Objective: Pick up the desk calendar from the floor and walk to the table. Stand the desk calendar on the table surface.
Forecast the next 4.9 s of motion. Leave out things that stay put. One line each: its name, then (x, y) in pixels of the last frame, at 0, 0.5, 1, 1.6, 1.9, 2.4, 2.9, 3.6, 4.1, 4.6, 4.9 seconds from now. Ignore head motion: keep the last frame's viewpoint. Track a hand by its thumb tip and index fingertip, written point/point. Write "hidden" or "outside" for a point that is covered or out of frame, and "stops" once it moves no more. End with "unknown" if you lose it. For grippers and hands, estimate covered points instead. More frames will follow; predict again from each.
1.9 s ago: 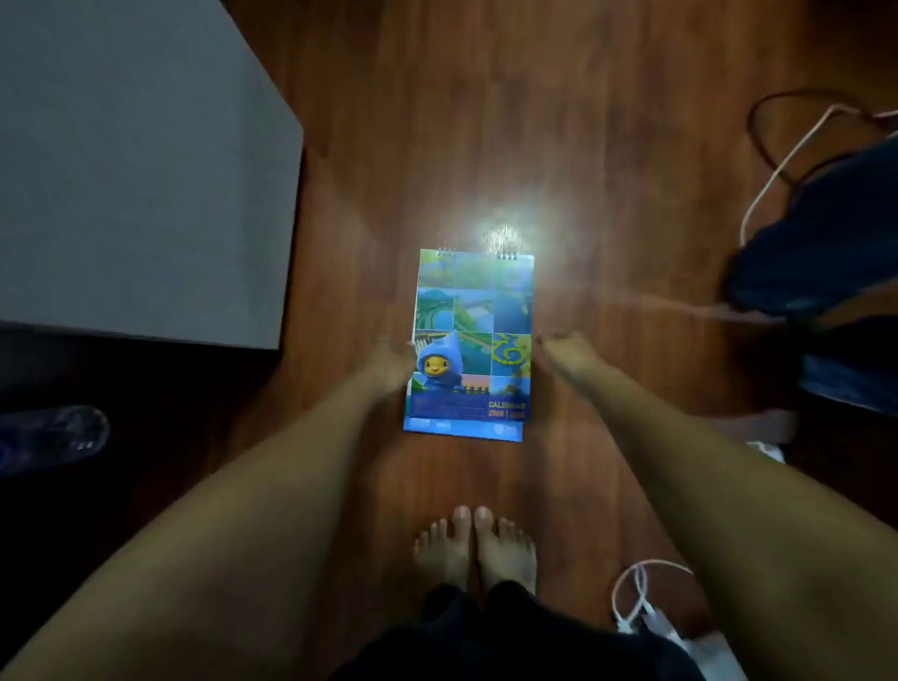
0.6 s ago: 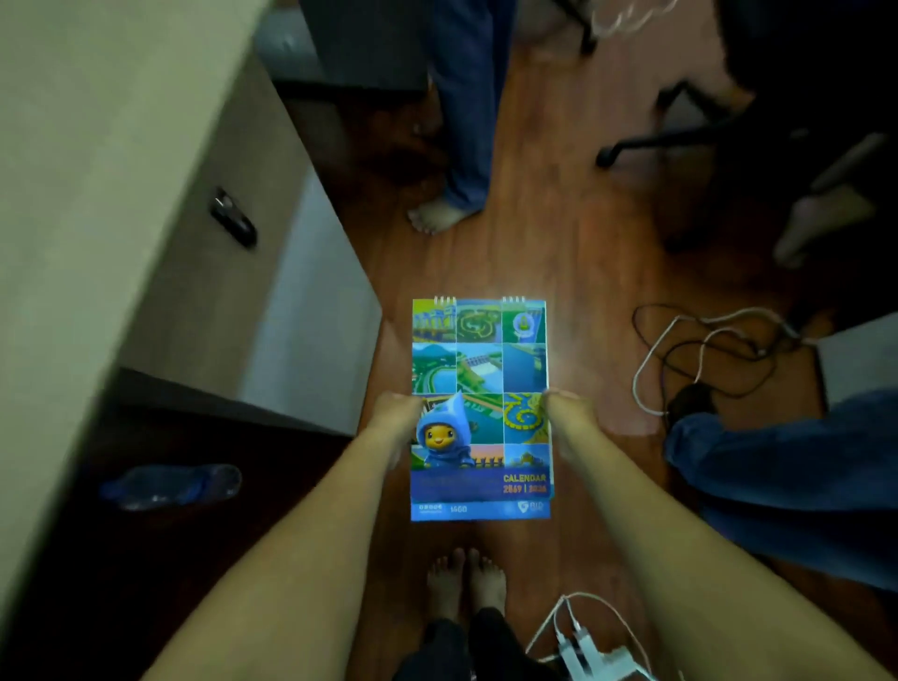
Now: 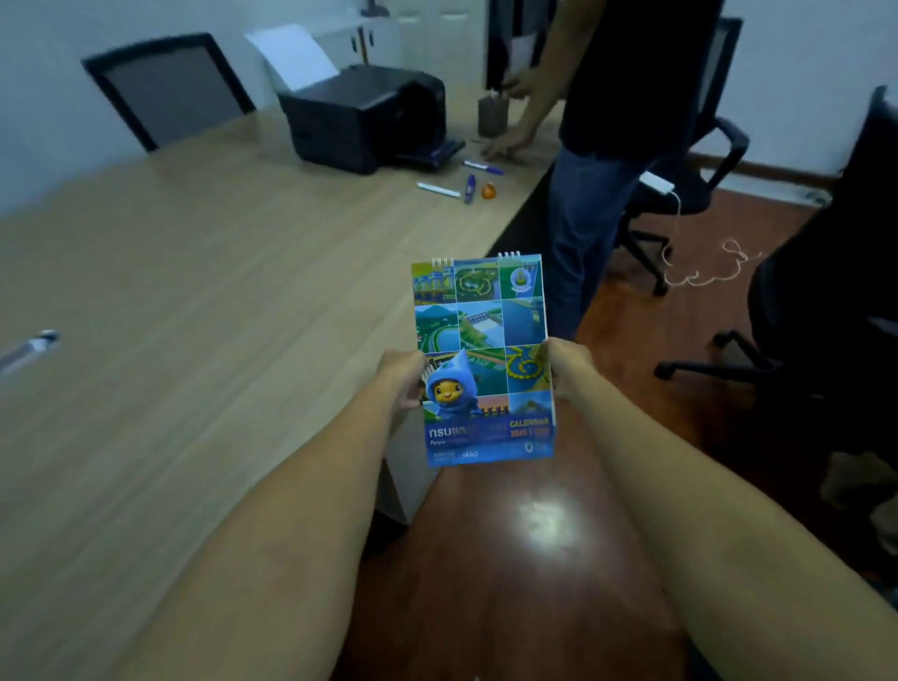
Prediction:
blue spiral-bound desk calendar: (484, 361) (131, 355) outside outside outside outside outside outside outside outside outside
left hand: (426, 364)/(431, 366) (51, 399)/(50, 396) outside outside outside outside outside outside outside outside outside
right hand: (540, 357)/(546, 351) (215, 319)/(206, 314) outside outside outside outside outside outside outside outside outside

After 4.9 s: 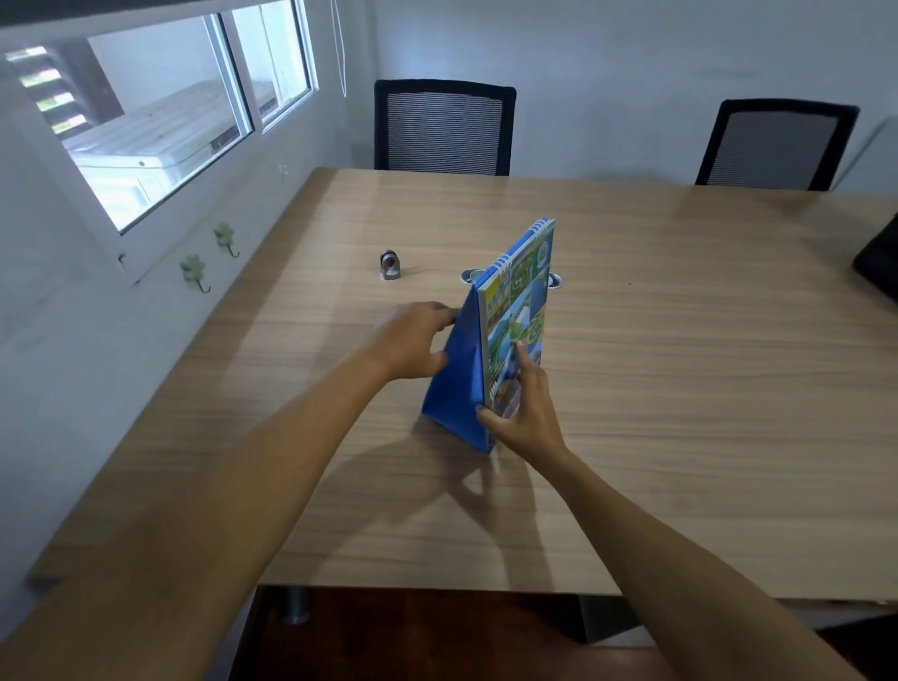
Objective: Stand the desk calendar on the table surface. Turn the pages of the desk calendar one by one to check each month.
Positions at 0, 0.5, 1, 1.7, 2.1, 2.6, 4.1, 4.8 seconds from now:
blue spiral-bound desk calendar: (505, 334) (497, 333) (500, 326) (491, 328) (502, 327) (505, 331) (515, 347) (515, 354)
left hand: (452, 351)/(463, 311) (442, 349)/(426, 309) (516, 372)/(466, 357) (424, 319)/(427, 320) (434, 309)/(447, 318) (440, 314)/(466, 325) (418, 324)/(448, 350) (403, 297)/(445, 335)
right hand: (480, 408)/(518, 341) (486, 385)/(529, 338) (565, 263)/(520, 279) (569, 331)/(566, 326) (548, 353)/(559, 325) (567, 355)/(561, 336) (552, 216)/(557, 177) (647, 280)/(579, 326)

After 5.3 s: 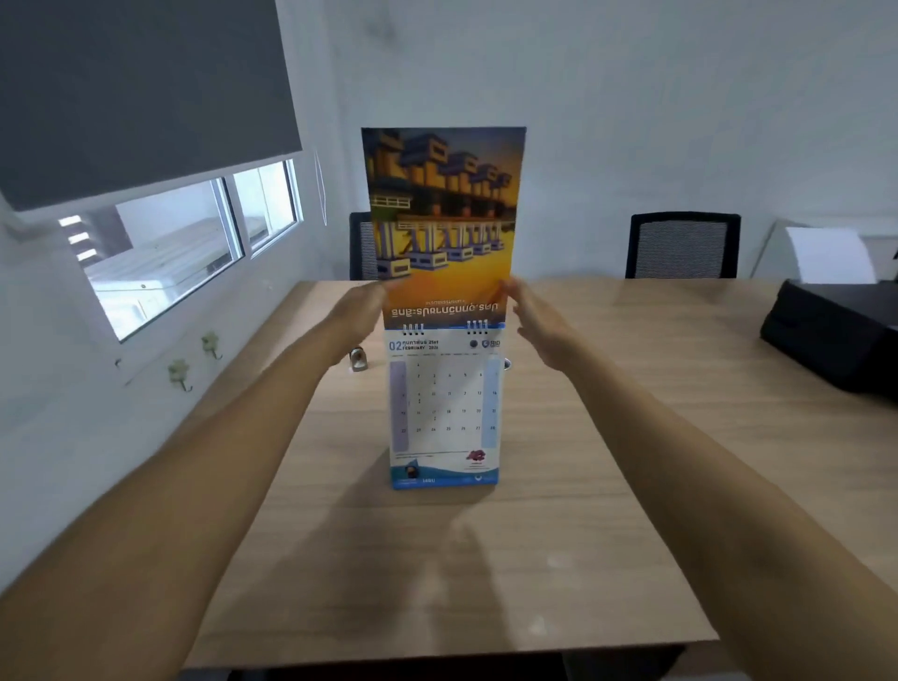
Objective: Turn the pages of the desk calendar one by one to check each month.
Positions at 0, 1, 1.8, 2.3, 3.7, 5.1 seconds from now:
left hand: (393, 287)/(418, 286) (411, 370)/(388, 378) (400, 377)/(398, 382) (362, 282)/(400, 310) (395, 366)/(396, 391) (372, 351)/(378, 368)
right hand: (513, 274)/(488, 289) (501, 358)/(487, 370) (501, 381)/(493, 390) (537, 293)/(502, 304) (491, 378)/(490, 389) (492, 366)/(486, 366)

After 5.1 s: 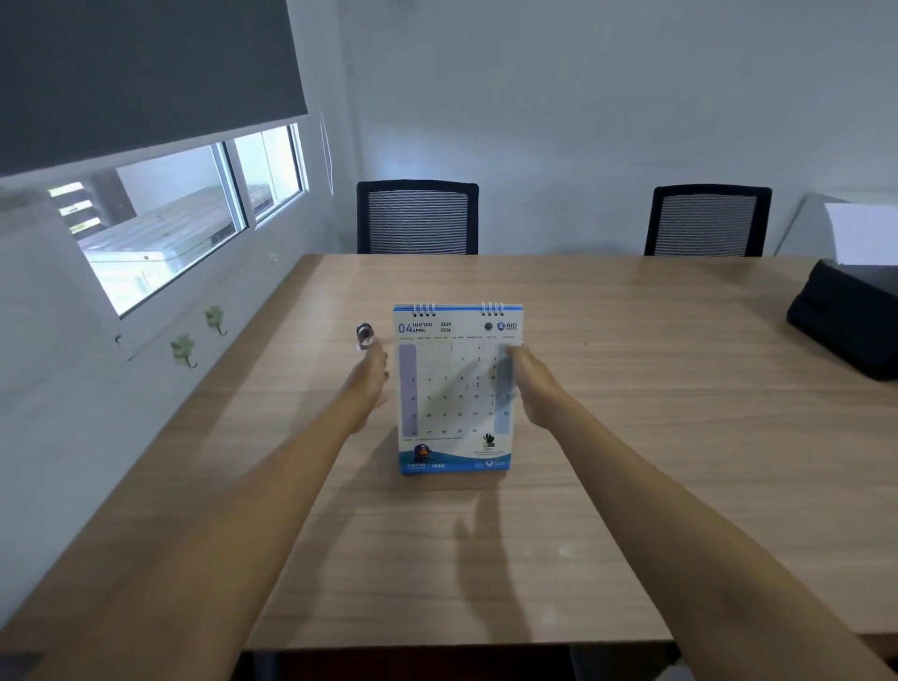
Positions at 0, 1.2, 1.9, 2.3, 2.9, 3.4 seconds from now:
left hand: (380, 334)/(386, 350) (405, 288)/(418, 291) (404, 373)/(419, 373) (396, 369)/(396, 372) (383, 298)/(398, 304) (414, 325)/(408, 302)
right hand: (508, 351)/(500, 351) (506, 293)/(501, 277) (506, 359)/(503, 354) (516, 357)/(515, 358) (535, 303)/(520, 308) (500, 327)/(497, 293)

